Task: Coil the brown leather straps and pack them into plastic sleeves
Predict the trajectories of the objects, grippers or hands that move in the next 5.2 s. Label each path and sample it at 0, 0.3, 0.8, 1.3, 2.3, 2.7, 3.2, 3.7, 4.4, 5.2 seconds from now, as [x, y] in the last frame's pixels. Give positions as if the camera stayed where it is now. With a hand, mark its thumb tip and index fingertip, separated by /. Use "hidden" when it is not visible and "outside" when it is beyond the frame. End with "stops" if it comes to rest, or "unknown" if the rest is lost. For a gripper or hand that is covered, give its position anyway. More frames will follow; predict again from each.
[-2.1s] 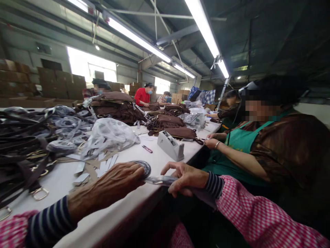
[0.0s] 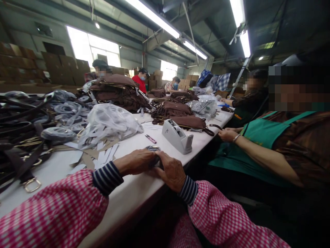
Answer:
brown and grey leather strap with metal clasps: [153, 152] [154, 155] [150, 160] [148, 161] [59, 102] [67, 113] [116, 134] [122, 138] [127, 142] [125, 143]
white and tan paper strip: hidden hidden hidden hidden hidden [112, 138] [137, 142] [133, 146] [133, 148] [132, 156]
left hand: [149, 167]/[152, 167] [149, 167]/[156, 167] [144, 168]/[145, 170] [144, 172]/[145, 172] [55, 96]/[59, 114] [67, 105]/[71, 119] [109, 126]/[113, 131] [117, 130]/[123, 138] [126, 137]/[128, 143] [126, 138]/[125, 146]
right hand: [153, 169]/[153, 153] [152, 167]/[156, 161] [154, 169]/[156, 161] [156, 164]/[154, 160] [110, 150]/[110, 149] [123, 141]/[120, 141] [145, 145]/[145, 150] [138, 151]/[133, 150] [138, 154]/[129, 149] [131, 159]/[126, 150]

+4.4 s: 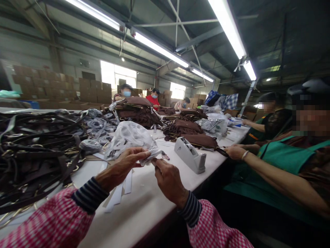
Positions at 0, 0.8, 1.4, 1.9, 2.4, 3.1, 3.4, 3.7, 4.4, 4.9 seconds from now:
brown and grey leather strap with metal clasps: [150, 156] [149, 157] [153, 164] [153, 167] [154, 166] [150, 167] [150, 167] [150, 167] [153, 169] [147, 168]
white and tan paper strip: [154, 162] [153, 170] [152, 173] [150, 174] [148, 176] [151, 176] [152, 174] [152, 175] hidden hidden
left hand: [151, 152]/[151, 157] [151, 152]/[148, 159] [156, 161]/[148, 169] [157, 175]/[151, 177] [153, 160]/[145, 168] [153, 176]/[150, 177] [154, 174]/[149, 178] [152, 173]/[153, 173] [152, 172]/[150, 174] [153, 181]/[150, 177]
right hand: [158, 168]/[150, 163] [153, 172]/[148, 163] [159, 181]/[155, 173] [155, 187]/[152, 192] [151, 186]/[146, 186] [154, 184]/[151, 187] [155, 181]/[151, 185] [155, 178]/[155, 182] [151, 181]/[151, 174] [150, 178]/[151, 176]

